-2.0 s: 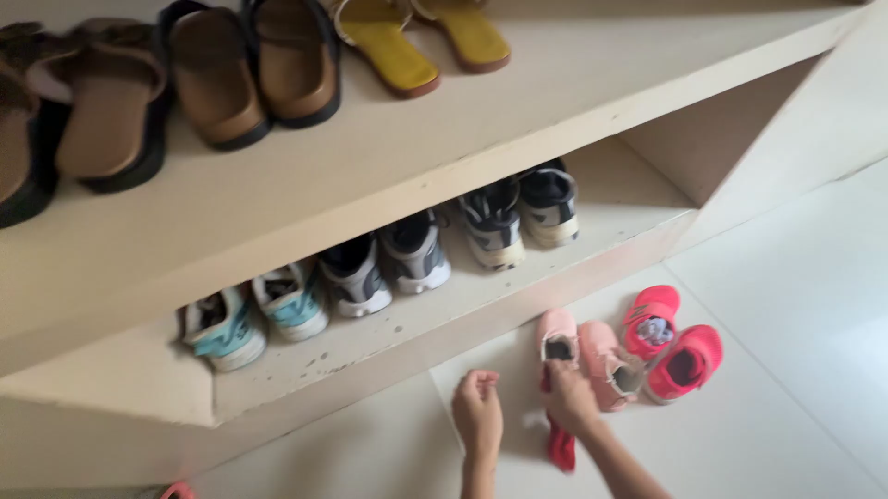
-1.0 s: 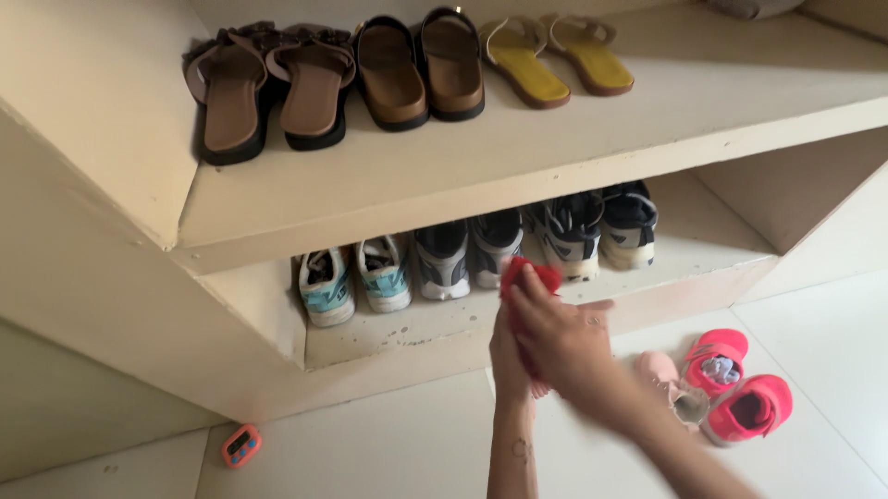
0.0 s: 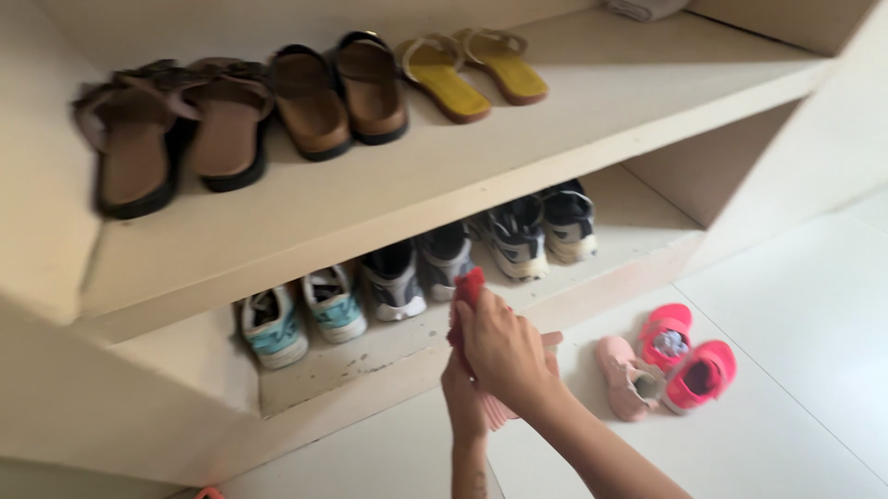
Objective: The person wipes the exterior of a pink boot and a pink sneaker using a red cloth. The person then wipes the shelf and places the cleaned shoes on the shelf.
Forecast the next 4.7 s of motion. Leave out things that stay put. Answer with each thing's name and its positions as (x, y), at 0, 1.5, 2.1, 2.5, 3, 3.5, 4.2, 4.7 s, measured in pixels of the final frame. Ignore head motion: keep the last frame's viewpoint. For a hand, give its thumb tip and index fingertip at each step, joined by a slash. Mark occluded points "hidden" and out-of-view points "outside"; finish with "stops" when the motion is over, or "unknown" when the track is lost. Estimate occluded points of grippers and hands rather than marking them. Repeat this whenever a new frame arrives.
pale pink boot: (511, 388) (521, 372) (504, 374) (451, 347) (420, 357) (414, 383) (413, 353) (445, 325)
red cloth: (469, 298) (501, 296) (467, 281) (525, 282) (459, 353) (452, 357) (446, 337) (525, 300)
left hand: (458, 350)/(478, 335) (451, 334)/(479, 304) (433, 329)/(467, 299) (400, 331)/(461, 311) (431, 318)/(453, 320) (433, 331)/(450, 314) (387, 345)/(418, 317) (413, 343)/(423, 322)
right hand: (465, 316)/(474, 313) (502, 289)/(499, 273) (498, 329)/(468, 298) (528, 270)/(525, 254) (472, 390)/(456, 362) (467, 397)/(442, 374) (445, 396)/(452, 359) (500, 306)/(510, 287)

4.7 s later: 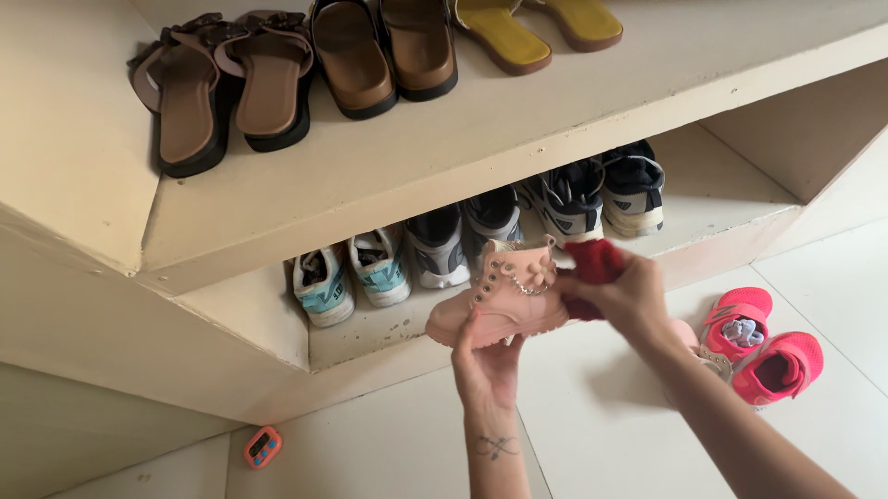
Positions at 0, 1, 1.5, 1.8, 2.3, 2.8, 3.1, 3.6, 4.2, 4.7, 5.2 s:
pale pink boot: (502, 295) (499, 296) (502, 310) (499, 313) (506, 310) (506, 315) (511, 303) (509, 293) (582, 346) (558, 355) (508, 304)
red cloth: (592, 276) (598, 264) (566, 305) (573, 315) (575, 297) (569, 312) (589, 276) (607, 257) (575, 313) (579, 292) (555, 312)
left hand: (468, 311)/(478, 291) (464, 311)/(474, 292) (482, 313)/(489, 297) (477, 315)/(485, 300) (483, 312)/(495, 299) (489, 313)/(500, 304) (472, 307)/(490, 294) (469, 302)/(487, 288) (560, 346)/(546, 273) (548, 340)/(530, 332) (521, 322)/(510, 302)
right hand: (563, 280)/(575, 260) (605, 260)/(580, 222) (570, 292)/(569, 273) (576, 304)/(560, 286) (576, 291)/(566, 273) (576, 305)/(573, 280) (591, 260)/(579, 249) (600, 255)/(591, 223) (588, 308)/(581, 295) (590, 290)/(572, 267) (553, 303)/(550, 282)

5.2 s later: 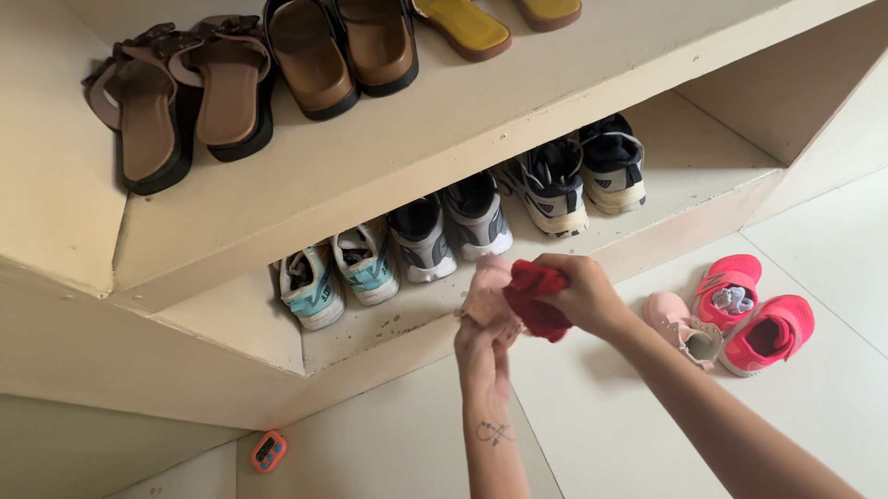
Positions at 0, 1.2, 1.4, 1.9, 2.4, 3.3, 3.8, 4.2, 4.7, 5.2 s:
pale pink boot: (490, 294) (478, 258) (468, 262) (472, 258) (467, 266) (464, 266) (459, 264) (459, 273) (478, 272) (483, 265)
red cloth: (536, 298) (513, 279) (504, 279) (496, 284) (518, 286) (519, 273) (499, 274) (504, 272) (524, 266) (527, 270)
left hand: (503, 311)/(492, 291) (468, 306)/(487, 254) (445, 292)/(482, 254) (449, 300)/(485, 259) (435, 298)/(471, 259) (431, 298)/(467, 255) (438, 302)/(470, 261) (446, 302)/(478, 267) (461, 307)/(489, 269) (458, 295)/(488, 267)
right hand: (532, 290)/(529, 269) (510, 285)/(505, 257) (495, 300)/(495, 272) (493, 305)/(489, 275) (509, 290)/(505, 272) (494, 282)/(508, 254) (482, 290)/(479, 259) (482, 295)/(484, 280) (494, 282)/(500, 271) (498, 284)/(508, 276)

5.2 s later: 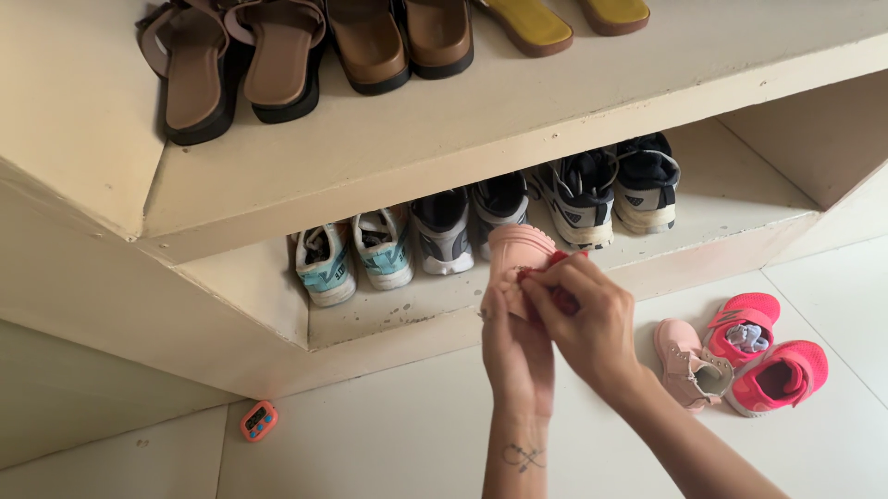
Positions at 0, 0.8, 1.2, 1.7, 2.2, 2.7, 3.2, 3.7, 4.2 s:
pale pink boot: (516, 266) (566, 207) (565, 235) (569, 329) (575, 357) (577, 345) (581, 334) (569, 309) (599, 318)
red cloth: (561, 277) (561, 224) (549, 254) (612, 270) (608, 295) (602, 309) (597, 322) (620, 333) (624, 279)
left hand: (488, 292)/(520, 269) (519, 212)/(564, 213) (521, 240)/(569, 242) (548, 271)/(581, 287) (548, 297)/(581, 306) (551, 302)/(581, 300) (561, 299)/(587, 294) (530, 293)/(562, 285) (577, 304)/(605, 305)
right hand: (528, 287)/(539, 281) (538, 225)/(546, 220) (538, 255)/(544, 252) (564, 287)/(569, 284) (589, 314)/(590, 299) (581, 305)/(588, 299) (593, 307)/(595, 296) (606, 322)/(611, 316) (612, 272)/(615, 263)

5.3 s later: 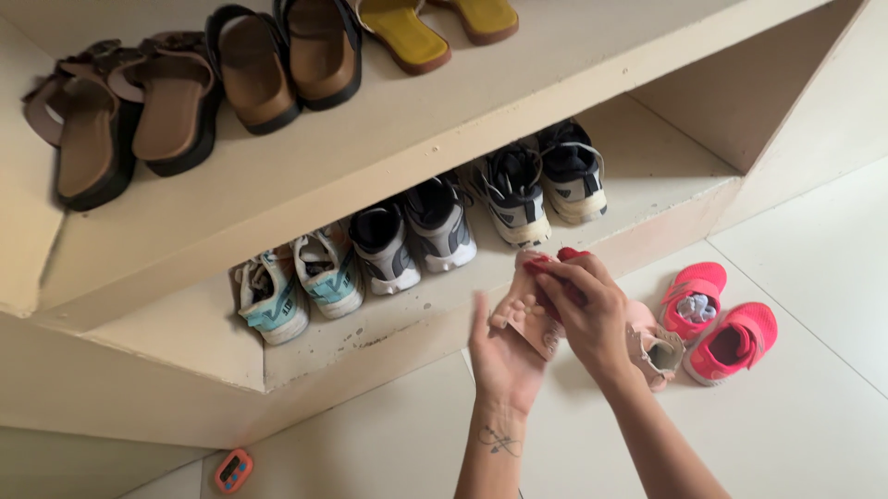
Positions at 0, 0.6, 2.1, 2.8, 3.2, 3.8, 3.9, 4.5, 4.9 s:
pale pink boot: (530, 308) (519, 293) (534, 301) (534, 298) (541, 294) (491, 298) (489, 299) (500, 296) (489, 291)
red cloth: (563, 270) (542, 286) (578, 278) (582, 312) (564, 281) (565, 342) (583, 334) (556, 269) (560, 274)
left hand: (474, 287)/(505, 304) (484, 295)/(517, 275) (512, 287)/(529, 283) (504, 287)/(530, 274) (518, 287)/(554, 270) (436, 305)/(475, 282) (444, 304)/(470, 279) (543, 313)/(553, 304) (538, 317)/(538, 301)
right hand: (546, 279)/(548, 261) (517, 307)/(511, 290) (546, 306)/(536, 275) (556, 301)/(564, 281) (541, 273)/(548, 263) (550, 296)/(557, 292) (567, 287)/(572, 286) (528, 257)/(537, 247) (526, 282)/(533, 273)

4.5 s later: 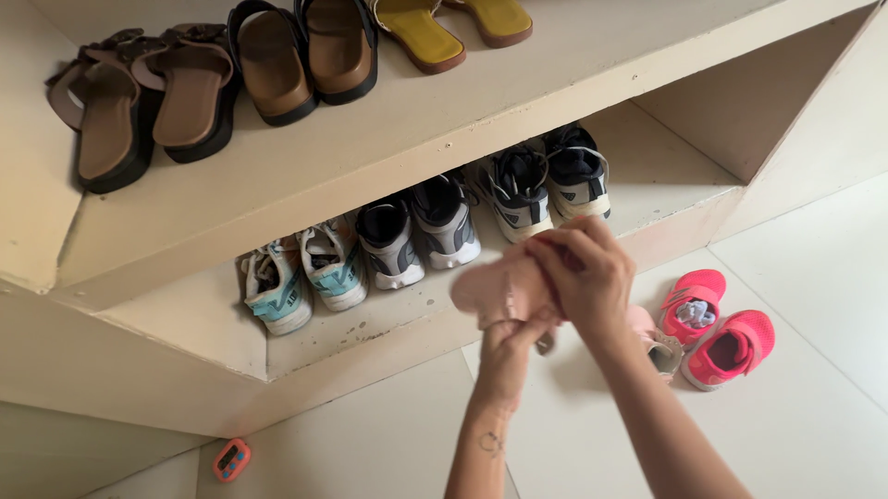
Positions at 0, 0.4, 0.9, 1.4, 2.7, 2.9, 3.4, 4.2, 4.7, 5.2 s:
pale pink boot: (505, 288) (494, 284) (502, 256) (494, 239) (540, 275) (532, 262) (545, 261) outside outside outside
red cloth: (562, 263) (565, 268) (625, 289) (562, 226) (626, 278) (643, 273) (576, 220) (778, 24) outside outside
left hand: (548, 307)/(557, 299) (542, 311)/(542, 295) (545, 321)/(515, 255) (492, 284)/(527, 256) (462, 292)/(513, 260) (507, 305)/(530, 258) (528, 282)/(545, 237) outside outside outside
right hand: (535, 250)/(544, 241) (531, 275)/(539, 266) (637, 244)/(638, 245) (535, 256)/(560, 202) (656, 236)/(640, 242) (681, 227)/(668, 234) (546, 237)/(551, 219) outside outside outside

